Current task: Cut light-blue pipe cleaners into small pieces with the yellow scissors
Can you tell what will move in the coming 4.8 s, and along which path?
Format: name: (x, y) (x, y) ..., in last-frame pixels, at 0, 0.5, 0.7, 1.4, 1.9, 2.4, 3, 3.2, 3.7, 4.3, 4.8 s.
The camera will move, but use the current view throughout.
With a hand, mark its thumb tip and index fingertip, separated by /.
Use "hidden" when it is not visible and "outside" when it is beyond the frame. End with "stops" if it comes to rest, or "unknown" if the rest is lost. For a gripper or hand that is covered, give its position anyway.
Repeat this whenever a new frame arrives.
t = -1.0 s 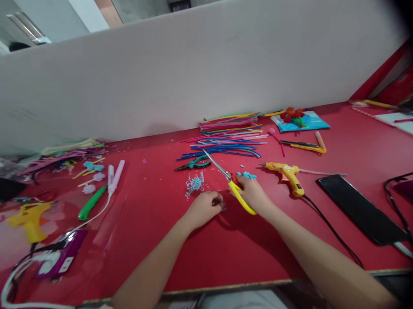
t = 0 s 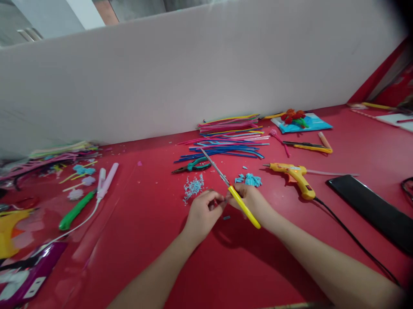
yellow-handled scissors: (231, 189) (226, 196) (226, 199) (224, 201) (224, 201) (223, 200) (224, 200) (224, 197) (236, 186) (226, 195) (224, 198)
short light-blue pipe cleaner piece: (225, 199) (199, 182) (196, 179) (193, 178) (192, 178) (191, 177) (192, 179) (196, 181) (226, 200) (198, 180) (191, 178)
left hand: (224, 204)/(225, 204) (201, 187)/(200, 188) (198, 187)/(197, 187) (194, 187)/(194, 186) (194, 185)/(193, 186) (194, 185)/(194, 186) (193, 185)/(196, 185) (199, 186)/(200, 186) (227, 204)/(229, 205) (200, 186)/(199, 186) (194, 184)/(194, 186)
right hand: (228, 200)/(230, 201) (226, 205)/(236, 199) (226, 207)/(236, 200) (225, 208)/(236, 204) (225, 208)/(235, 206) (224, 208)/(236, 207) (226, 207)/(237, 206) (227, 204)/(236, 204) (228, 200)/(230, 200) (227, 205)/(237, 200) (226, 207)/(235, 203)

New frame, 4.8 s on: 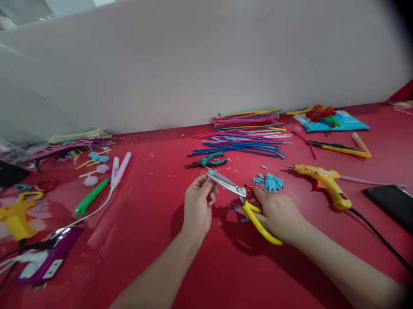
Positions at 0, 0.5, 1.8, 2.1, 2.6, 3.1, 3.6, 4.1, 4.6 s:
yellow-handled scissors: (243, 198) (243, 200) (245, 199) (246, 200) (246, 201) (246, 200) (265, 181) (258, 191) (245, 197)
short light-blue pipe cleaner piece: (210, 173) (210, 173) (210, 173) (210, 173) (210, 173) (210, 172) (246, 197) (245, 200) (213, 174)
left hand: (214, 180)/(213, 183) (214, 180)/(213, 183) (214, 180)/(214, 180) (214, 180)/(213, 180) (214, 180)/(212, 181) (214, 180)/(212, 179) (244, 200)/(246, 202) (248, 205)/(246, 205) (214, 181)/(214, 179)
right hand: (246, 208)/(255, 204) (245, 209)/(256, 207) (247, 208)/(260, 207) (247, 209)/(259, 208) (247, 210)/(259, 209) (249, 208)/(261, 207) (251, 197)/(251, 197) (251, 200)/(257, 203) (247, 207)/(258, 204)

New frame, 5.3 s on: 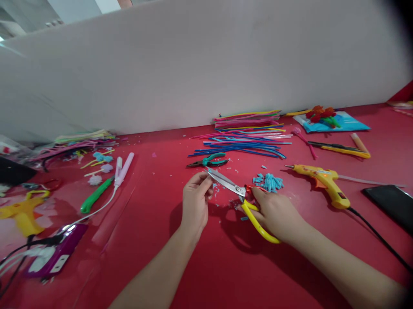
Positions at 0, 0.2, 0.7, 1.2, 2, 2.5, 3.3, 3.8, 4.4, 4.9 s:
yellow-handled scissors: (243, 198) (243, 198) (243, 198) (249, 192) (259, 186) (250, 193) (243, 198) (243, 198) (257, 186) (258, 186)
short light-blue pipe cleaner piece: (210, 172) (209, 172) (209, 172) (219, 175) (247, 199) (221, 178) (210, 172) (211, 173) (235, 188) (246, 200)
left hand: (212, 179)/(212, 178) (212, 180)/(212, 178) (213, 179)/(212, 177) (221, 181)/(221, 182) (246, 201)/(246, 203) (225, 186)/(222, 184) (214, 181)/(214, 179) (214, 179)/(214, 178) (235, 192)/(233, 194) (245, 199)/(246, 206)
right hand: (246, 205)/(257, 205) (245, 205)/(257, 205) (245, 205)/(258, 206) (248, 199)/(257, 202) (252, 201)/(255, 203) (246, 203)/(258, 201) (245, 206)/(257, 205) (246, 205)/(258, 206) (249, 195)/(252, 198) (252, 200)/(253, 203)

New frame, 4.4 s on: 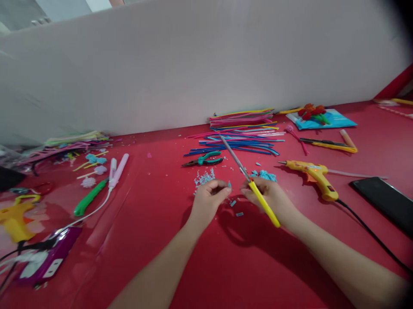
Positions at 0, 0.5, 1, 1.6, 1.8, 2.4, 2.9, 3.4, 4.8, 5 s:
yellow-handled scissors: (250, 182) (251, 182) (263, 171) (257, 179) (267, 167) (269, 162) (248, 180) (246, 185) (242, 189) (243, 188)
short light-blue pipe cleaner piece: (229, 185) (240, 196) (245, 189) (242, 194) (254, 183) hidden hidden hidden hidden hidden
short light-blue pipe cleaner piece: (233, 203) (233, 203) (233, 203) (233, 203) (233, 203) (233, 202) (239, 196) (238, 196) (239, 198) (232, 185)
left hand: (229, 189)/(227, 191) (240, 196)/(241, 202) (233, 189)/(233, 203) (241, 197)/(241, 202) (234, 191)/(234, 200) (233, 202)/(236, 203) (238, 195)/(237, 198) (238, 194)/(238, 196) (237, 200)/(238, 201) (232, 191)/(231, 191)
right hand: (244, 192)/(246, 194) (246, 196)/(247, 199) (250, 186)/(250, 190) (246, 194)/(248, 194) (258, 182)/(259, 184) (271, 172)/(275, 176) (246, 193)/(252, 195) (245, 199)/(250, 199) (241, 197)/(251, 198) (242, 196)/(254, 196)

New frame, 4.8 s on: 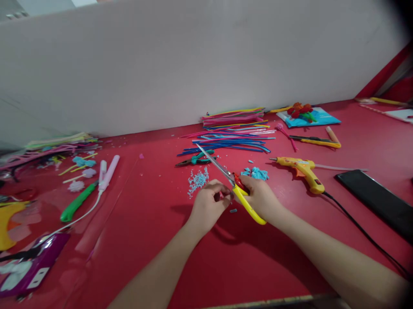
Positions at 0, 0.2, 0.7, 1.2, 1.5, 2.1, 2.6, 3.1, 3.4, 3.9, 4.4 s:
yellow-handled scissors: (234, 186) (236, 185) (232, 190) (232, 190) (231, 190) (231, 191) (244, 178) (243, 180) (241, 182) (232, 189) (232, 190)
short light-blue pipe cleaner piece: (231, 195) (224, 183) (199, 169) (199, 169) (199, 170) (200, 170) (226, 183) (232, 193) (227, 186) (200, 169) (199, 169)
left hand: (230, 197)/(231, 198) (224, 188)/(223, 188) (203, 176)/(202, 175) (203, 176)/(201, 175) (202, 176)/(202, 174) (202, 175)/(202, 173) (224, 186)/(226, 187) (234, 196)/(234, 196) (228, 191)/(228, 192) (204, 175)/(205, 173) (202, 176)/(202, 176)

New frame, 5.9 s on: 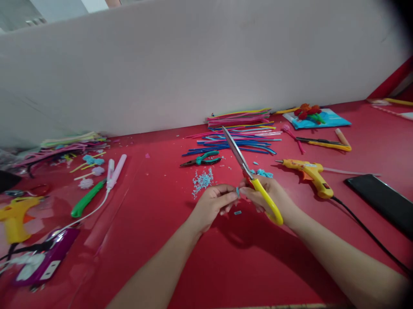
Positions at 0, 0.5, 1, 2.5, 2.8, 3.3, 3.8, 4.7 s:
yellow-handled scissors: (252, 179) (249, 181) (238, 190) (238, 192) (241, 188) (252, 178) (247, 181) (236, 193)
short light-blue pipe cleaner piece: (237, 191) (238, 195) (211, 174) (205, 171) (209, 172) (240, 195) (237, 194) (206, 170)
left hand: (238, 194)/(239, 200) (240, 199)/(240, 198) (214, 179)/(210, 178) (208, 176)/(208, 175) (212, 178)/(212, 178) (236, 194)/(237, 201) (239, 199)/(239, 198) (209, 178)/(209, 177)
right hand: (241, 192)/(242, 190) (241, 193)/(246, 195) (238, 198)/(249, 195) (239, 198)/(251, 198) (240, 194)/(250, 196) (243, 193)/(246, 194) (242, 194)/(246, 196) (236, 200)/(247, 198)

